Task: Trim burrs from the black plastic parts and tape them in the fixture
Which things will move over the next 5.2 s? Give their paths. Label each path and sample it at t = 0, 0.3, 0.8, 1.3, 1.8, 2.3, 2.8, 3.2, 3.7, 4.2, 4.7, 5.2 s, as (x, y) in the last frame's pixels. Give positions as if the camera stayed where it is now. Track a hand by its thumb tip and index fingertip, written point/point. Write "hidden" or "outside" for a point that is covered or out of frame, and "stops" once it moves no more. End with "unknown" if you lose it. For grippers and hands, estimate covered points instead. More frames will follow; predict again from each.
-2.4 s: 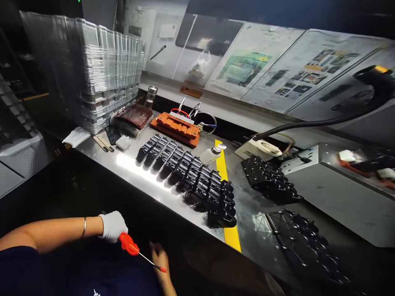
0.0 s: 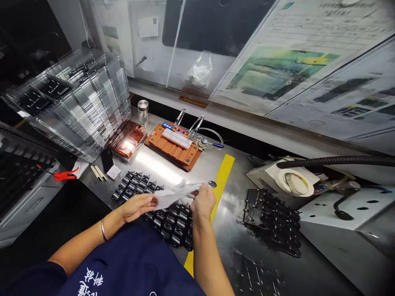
white work glove: (176, 194) (131, 187) (90, 167) stops
amber tape strip: hidden hidden hidden hidden hidden (131, 148) (130, 152) (144, 159) (190, 168) (193, 168) (191, 158) (183, 147)
blue-handled valve lever: (217, 146) (217, 146) (217, 146) (217, 146) (217, 146) (217, 146) (217, 146) (217, 146) (217, 146) (228, 142) (223, 145) (217, 147)
left hand: (153, 200)/(159, 197) (132, 192)/(131, 191) (91, 168)/(90, 167) (92, 166)/(87, 161) (108, 159)/(107, 156) (120, 145)/(120, 148) (133, 160)/(136, 163) (135, 159)/(137, 162) (121, 132)/(122, 131) (228, 150)/(228, 147) (220, 148)/(222, 152) (171, 138)/(169, 142)
right hand: (203, 182)/(191, 187) (131, 187)/(132, 189) (181, 150)/(179, 150) (183, 151)/(178, 154) (120, 154)/(119, 148) (123, 169)/(120, 168) (134, 157)/(130, 158) (145, 159)/(145, 161) (192, 172)/(190, 174) (197, 180)/(191, 178) (190, 167)/(184, 167) (200, 151)/(199, 155)

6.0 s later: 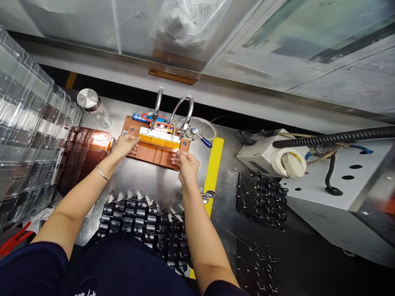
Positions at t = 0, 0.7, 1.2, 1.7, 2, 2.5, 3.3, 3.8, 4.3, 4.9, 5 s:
black plastic part: (193, 250) (193, 250) (193, 250) (209, 246) (150, 168) (159, 150) (153, 159) (159, 143) (159, 145) (151, 202) (151, 224)
left hand: (141, 138)/(137, 142) (139, 137)/(137, 139) (130, 139)/(128, 141) (118, 181)/(118, 177) (143, 178)/(145, 171) (148, 154)/(153, 151) (143, 166)/(150, 162) (147, 149)/(157, 144) (145, 144)/(148, 138) (127, 204)/(128, 199) (119, 231)/(128, 237)
right hand: (176, 152)/(177, 154) (177, 150)/(178, 153) (197, 204)/(196, 202) (206, 257)/(213, 247) (160, 178)/(159, 170) (174, 156)/(174, 149) (164, 167)/(168, 156) (204, 146)/(206, 142) (204, 134)/(206, 135) (170, 206)/(168, 195) (147, 231)/(145, 224)

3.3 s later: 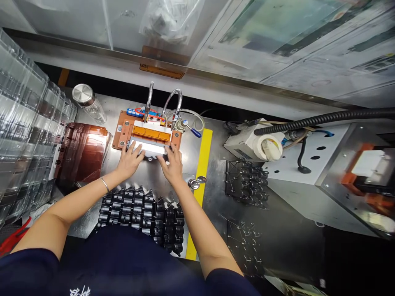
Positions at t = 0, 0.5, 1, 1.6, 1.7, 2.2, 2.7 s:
black plastic part: (149, 150) (153, 135) (153, 136) (148, 188) (149, 208) outside outside
left hand: (140, 158)/(146, 153) (143, 142)/(152, 137) (141, 137)/(143, 131) (126, 192)/(127, 186) (120, 214)/(128, 217) outside outside
right hand: (159, 157)/(163, 147) (195, 136)/(197, 133) (194, 125)/(197, 126) (166, 191)/(163, 182) (146, 214)/(143, 209) (148, 246)/(147, 219) unknown

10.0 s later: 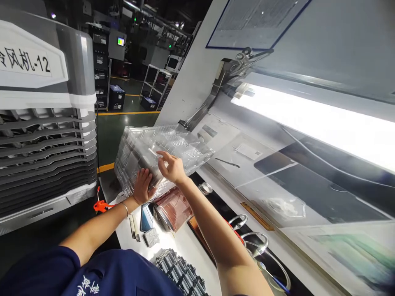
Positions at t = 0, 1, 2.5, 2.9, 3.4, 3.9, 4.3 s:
clear plastic tray: (170, 145) (168, 112) (174, 141) (174, 141) hidden hidden hidden
amber tape strip: hidden hidden (185, 218) (224, 283) hidden hidden hidden
left hand: (155, 188)/(151, 175) (156, 190)/(154, 177) (177, 211)/(170, 218) (208, 271)/(202, 267) outside unknown
right hand: (159, 159)/(156, 152) (190, 93)/(183, 104) (175, 236)/(171, 229) (222, 294)/(206, 273) outside outside unknown

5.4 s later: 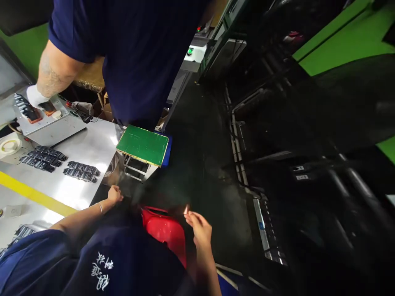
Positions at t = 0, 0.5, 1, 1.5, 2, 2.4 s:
amber tape strip: (186, 211) (148, 213) (107, 215) (58, 217) outside outside

